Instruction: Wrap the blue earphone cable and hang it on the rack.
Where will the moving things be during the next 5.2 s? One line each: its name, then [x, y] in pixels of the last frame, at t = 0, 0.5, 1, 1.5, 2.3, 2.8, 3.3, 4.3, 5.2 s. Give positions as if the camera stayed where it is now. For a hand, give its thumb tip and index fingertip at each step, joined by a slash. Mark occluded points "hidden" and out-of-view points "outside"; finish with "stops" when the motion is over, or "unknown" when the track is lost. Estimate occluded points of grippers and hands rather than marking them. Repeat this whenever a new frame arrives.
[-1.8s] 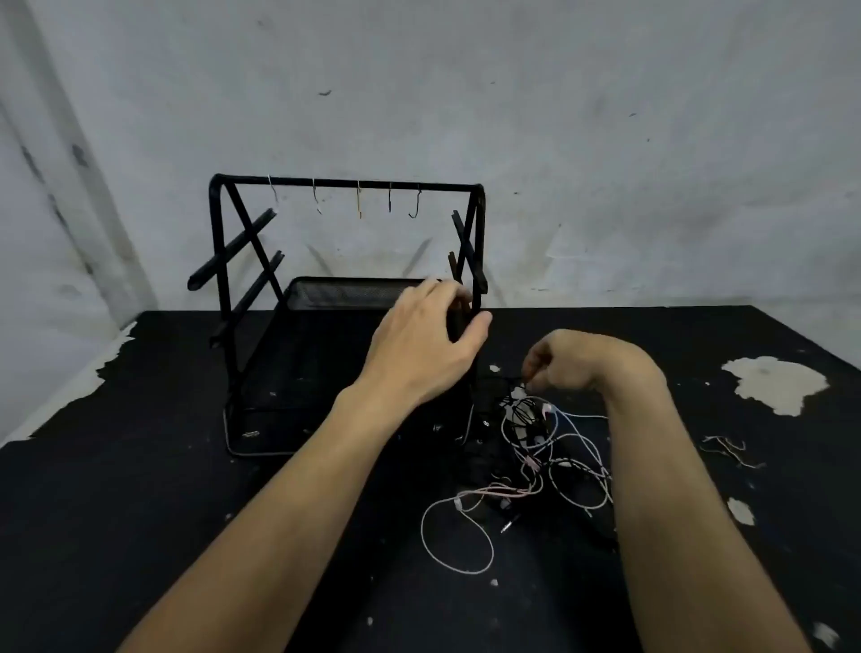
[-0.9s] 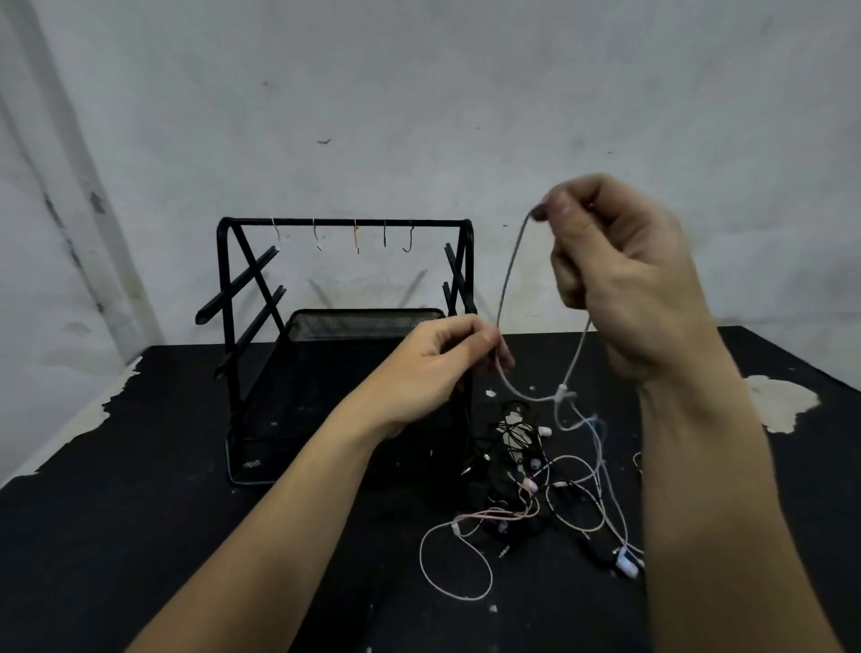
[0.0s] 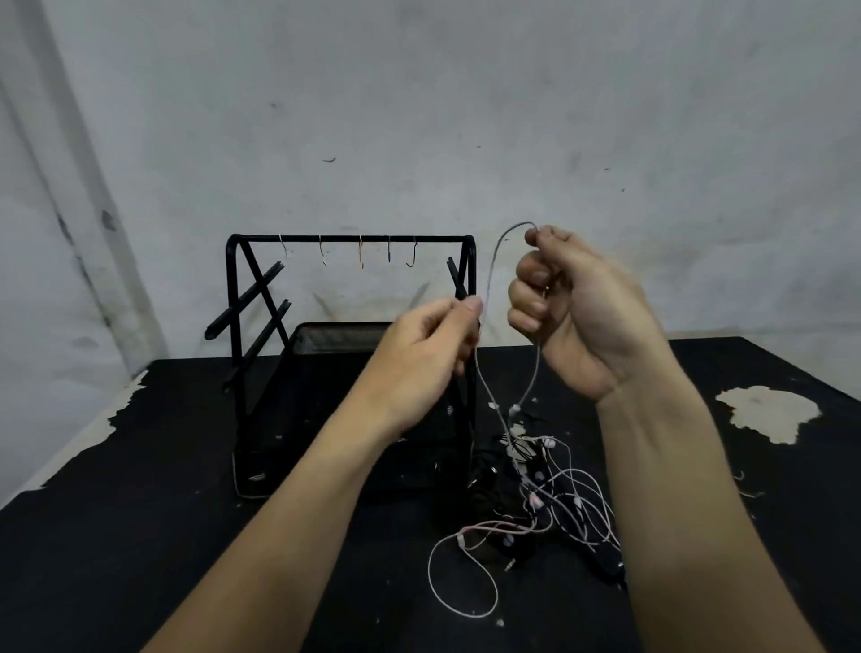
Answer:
blue earphones: [518, 370] [534, 354] [532, 387] [567, 379] [533, 213] [448, 298] [464, 256] [425, 302] [422, 380]
left hand: [483, 296]/[477, 342] [539, 375]/[542, 368] [505, 364]/[487, 316] [423, 281]/[444, 310] [386, 266]/[385, 300] [421, 284]/[422, 315] [440, 301]/[429, 342] [423, 295]/[428, 325] [385, 262]/[402, 286]
right hand: [532, 239]/[534, 241] [517, 240]/[526, 244] [516, 236]/[510, 237] [534, 312]/[520, 287] [593, 250]/[578, 247] [442, 306]/[421, 316] [500, 232]/[483, 251] [454, 259]/[445, 277] [397, 350]/[400, 370]

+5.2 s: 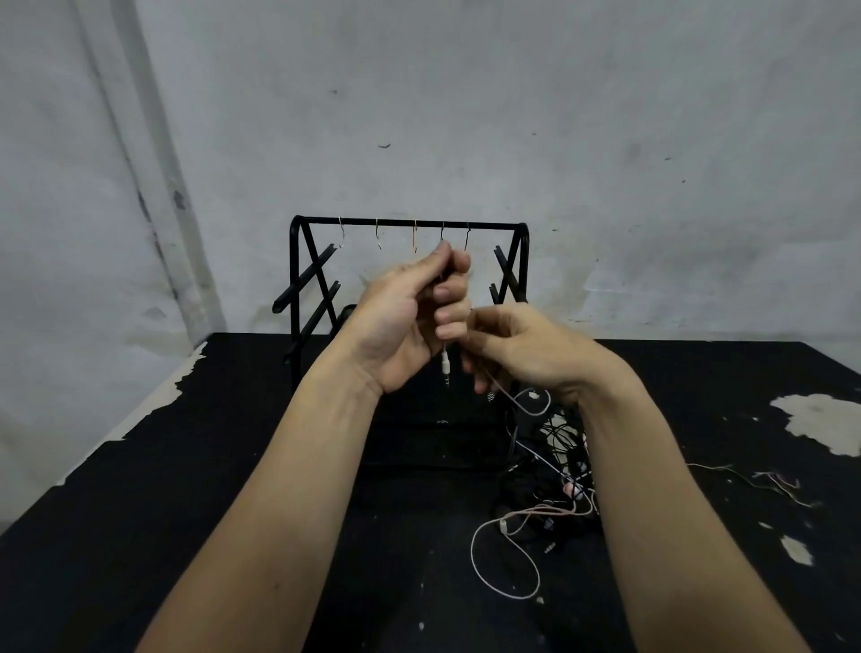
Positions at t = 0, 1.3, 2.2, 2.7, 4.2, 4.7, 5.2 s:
blue earphones: [478, 361] [469, 299] [480, 320] [447, 321] [467, 361] [418, 317] [476, 324]
left hand: [449, 244]/[466, 268] [476, 260]/[473, 295] [493, 292]/[507, 333] [435, 243]/[455, 253] [437, 241]/[447, 261] [414, 242]/[443, 253] [497, 284]/[505, 340]
right hand: [452, 331]/[455, 350] [490, 269]/[485, 291] [519, 265]/[518, 299] [460, 303]/[454, 325] [448, 333]/[443, 358] [457, 387]/[461, 419] [508, 267]/[503, 289]

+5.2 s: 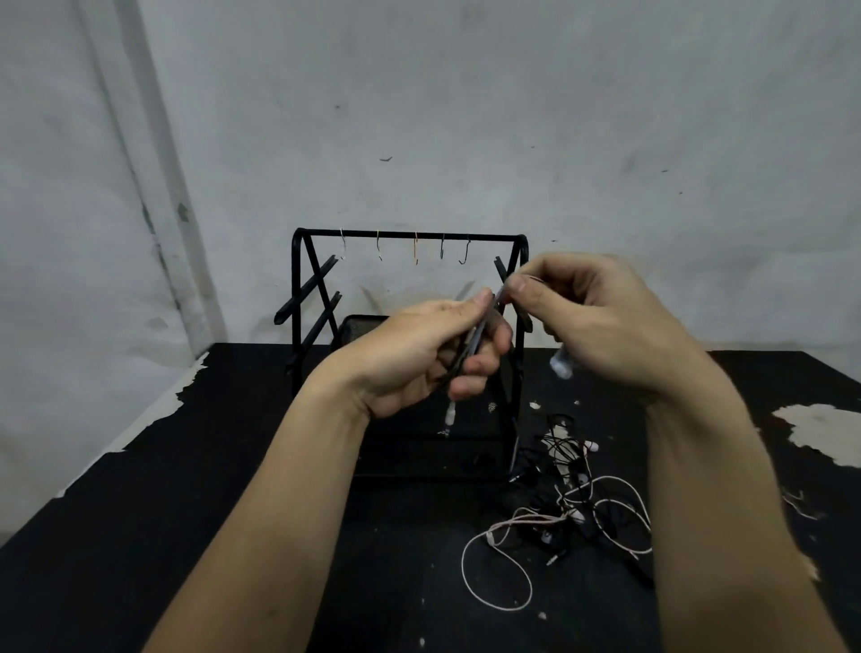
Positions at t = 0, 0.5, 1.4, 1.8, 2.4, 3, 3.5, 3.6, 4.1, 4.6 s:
blue earphones: [476, 337] [446, 320] [410, 295] [396, 294] [414, 269] [419, 315] [415, 322] [418, 327] [463, 291] [434, 338]
left hand: [497, 296]/[505, 352] [466, 273]/[460, 314] [409, 250]/[423, 270] [398, 252]/[419, 283] [434, 261]/[436, 309] [412, 264]/[390, 300] [401, 267]/[373, 303] [410, 274]/[378, 309] [456, 251]/[470, 273] [419, 303]/[438, 317]
right hand: [508, 280]/[503, 301] [439, 307]/[441, 326] [407, 358]/[409, 382] [394, 355]/[382, 349] [394, 365]/[393, 348] [420, 310]/[394, 313] [419, 296]/[384, 320] [417, 296]/[392, 327] [462, 265]/[432, 273] [437, 313]/[417, 315]

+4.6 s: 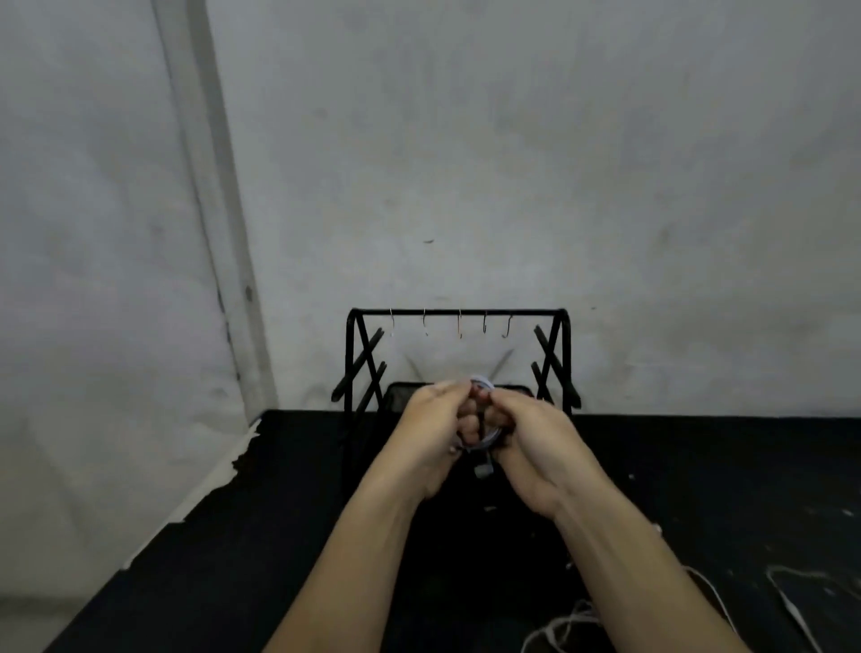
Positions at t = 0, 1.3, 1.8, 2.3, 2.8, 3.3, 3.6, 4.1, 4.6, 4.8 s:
blue earphones: [483, 415] [518, 403] [495, 396] [492, 392] [490, 390] [429, 404] [431, 422] [436, 444] [436, 435] [437, 434]
left hand: [467, 379]/[486, 395] [507, 405]/[504, 396] [486, 385]/[487, 376] [482, 385]/[483, 374] [479, 384]/[469, 375] [423, 397]/[420, 395] [422, 419]/[417, 417] [429, 445]/[421, 439] [427, 432]/[424, 428] [426, 428]/[418, 416]
right hand: [485, 390]/[466, 393] [521, 369]/[512, 376] [504, 381]/[475, 376] [497, 383]/[481, 373] [501, 379]/[495, 372] [439, 399]/[430, 394] [440, 416]/[429, 414] [443, 436]/[434, 447] [437, 423]/[431, 427] [439, 422]/[432, 426]

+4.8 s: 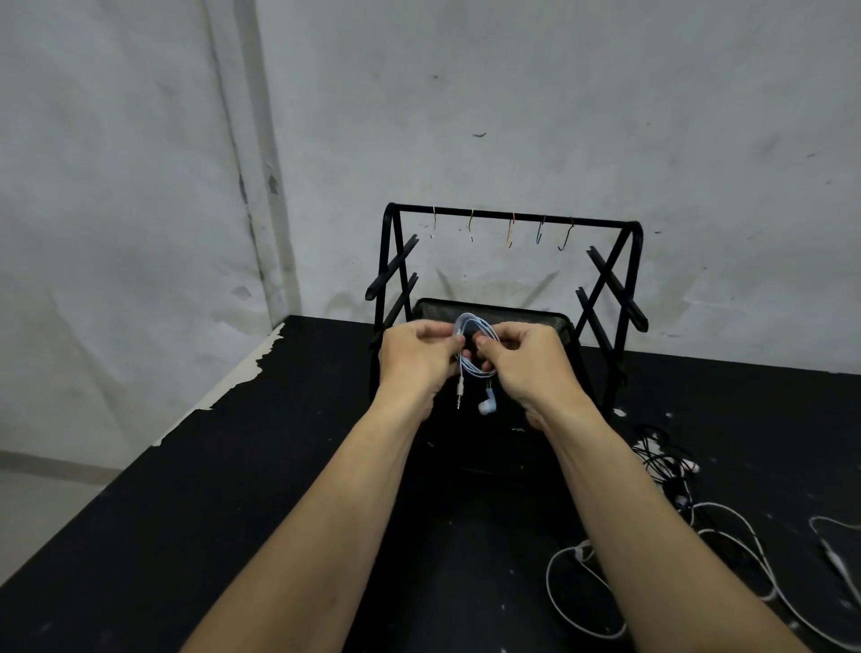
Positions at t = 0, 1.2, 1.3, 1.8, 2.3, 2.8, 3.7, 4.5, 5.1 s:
blue earphones: [475, 349] [483, 329] [479, 328] [476, 327] [489, 325] [485, 326] [506, 331] [505, 326] [513, 320]
left hand: [463, 342]/[456, 329] [477, 326]/[486, 312] [476, 321]/[485, 309] [480, 315]/[484, 311] [484, 330]/[500, 315] [488, 317]/[497, 313] [498, 324]/[505, 318] [501, 320]/[508, 316] [510, 317]/[520, 311]
right hand: [478, 337]/[471, 340] [482, 325]/[471, 306] [481, 327]/[471, 312] [477, 332]/[468, 326] [497, 326]/[484, 319] [478, 321]/[489, 306] [503, 313]/[496, 319] [502, 308]/[496, 318] [508, 301]/[496, 310]

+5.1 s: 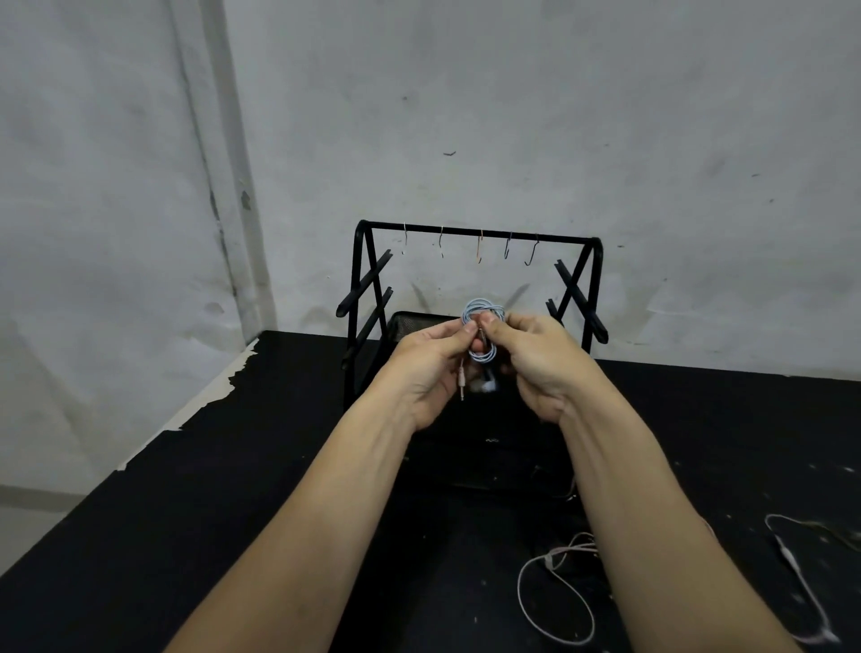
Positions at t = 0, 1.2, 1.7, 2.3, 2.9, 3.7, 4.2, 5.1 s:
blue earphones: [482, 334] [792, 424] [826, 469] [687, 348] [559, 319] [548, 329] [543, 332] [555, 339]
yellow twist tie: hidden hidden hidden [776, 284] [565, 305] [544, 324] [546, 333] [551, 337]
left hand: [479, 331]/[488, 325] [783, 409]/[796, 409] [814, 453]/[836, 464] [681, 341]/[693, 335] [551, 316]/[562, 307] [544, 329]/[558, 319] [539, 328]/[550, 321] [552, 334]/[569, 318]
right hand: [477, 316]/[465, 325] [840, 461]/[816, 436] [804, 520]/[809, 499] [783, 289]/[780, 289] [580, 304]/[573, 298] [562, 341]/[552, 325] [549, 342]/[544, 337] [558, 340]/[552, 335]

